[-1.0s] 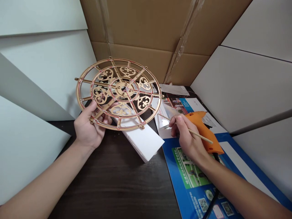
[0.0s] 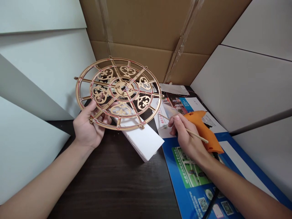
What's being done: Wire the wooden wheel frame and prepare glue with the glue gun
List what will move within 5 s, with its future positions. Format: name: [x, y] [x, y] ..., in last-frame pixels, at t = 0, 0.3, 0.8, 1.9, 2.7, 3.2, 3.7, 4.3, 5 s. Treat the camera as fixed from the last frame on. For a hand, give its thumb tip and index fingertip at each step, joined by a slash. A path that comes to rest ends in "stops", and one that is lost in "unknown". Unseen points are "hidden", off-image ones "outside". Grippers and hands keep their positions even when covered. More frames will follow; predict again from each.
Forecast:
thin wooden stick: [183, 128] [184, 129] [187, 127] [189, 127] [185, 129] [185, 127] [187, 127] [183, 128] [181, 132]
right hand: [175, 115]/[171, 127] [176, 115]/[171, 128] [180, 113]/[172, 124] [183, 113]/[175, 122] [175, 115]/[171, 128] [178, 113]/[171, 125] [180, 113]/[173, 122] [175, 114]/[170, 128] [171, 118]/[167, 128]

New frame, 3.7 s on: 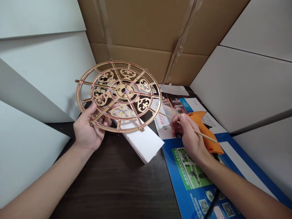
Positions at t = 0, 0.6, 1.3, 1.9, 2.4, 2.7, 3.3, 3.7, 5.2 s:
thin wooden stick: [187, 128] [183, 129] [181, 133] [181, 134] [182, 133] [182, 132] [184, 131] [183, 130] [179, 135]
right hand: [180, 114]/[173, 124] [175, 116]/[170, 129] [171, 120]/[167, 130] [170, 123]/[169, 120] [170, 123]/[172, 121] [170, 124]/[173, 121] [172, 119]/[172, 121] [172, 118]/[171, 122] [166, 122]/[176, 134]

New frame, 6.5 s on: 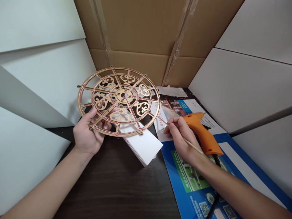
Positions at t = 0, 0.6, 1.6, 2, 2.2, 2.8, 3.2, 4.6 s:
right hand: [169, 122]/[168, 125] [169, 122]/[167, 125] [172, 120]/[170, 123] [173, 120]/[173, 122] [168, 125]/[169, 124] [167, 128]/[167, 127] [168, 125]/[169, 125] [167, 127]/[166, 127]

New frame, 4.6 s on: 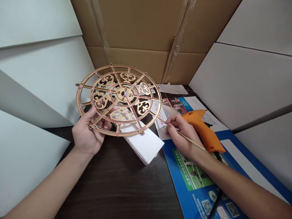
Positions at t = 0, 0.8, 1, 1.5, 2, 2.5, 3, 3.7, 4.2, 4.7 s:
thin wooden stick: [181, 134] [179, 133] [179, 130] [183, 128] [180, 127] [181, 134] stops
right hand: [168, 125]/[167, 125] [167, 124]/[166, 123] [166, 121]/[166, 124] [171, 118]/[163, 124] [170, 120]/[161, 120] [168, 121]/[167, 135] [166, 122]/[163, 133] [169, 126]/[163, 130] [169, 127]/[164, 130] [168, 124]/[163, 128]

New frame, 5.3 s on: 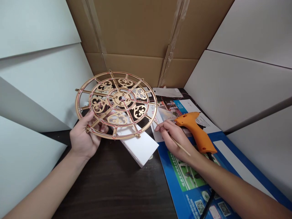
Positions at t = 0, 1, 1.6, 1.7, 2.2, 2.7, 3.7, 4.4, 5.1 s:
right hand: [162, 128]/[156, 133] [161, 129]/[156, 132] [161, 130]/[155, 134] [161, 130]/[156, 135] [162, 131]/[158, 136] [161, 130]/[157, 133] [159, 127]/[154, 132] [156, 127]/[153, 131] [154, 128]/[162, 138]

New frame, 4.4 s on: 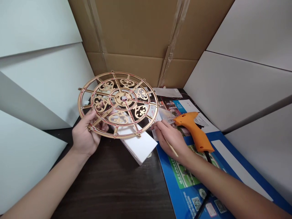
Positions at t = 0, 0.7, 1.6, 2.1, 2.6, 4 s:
right hand: [155, 126]/[152, 130] [153, 127]/[160, 137] [155, 127]/[155, 135] [153, 126]/[158, 136] [154, 125]/[162, 138] [151, 129]/[157, 136]

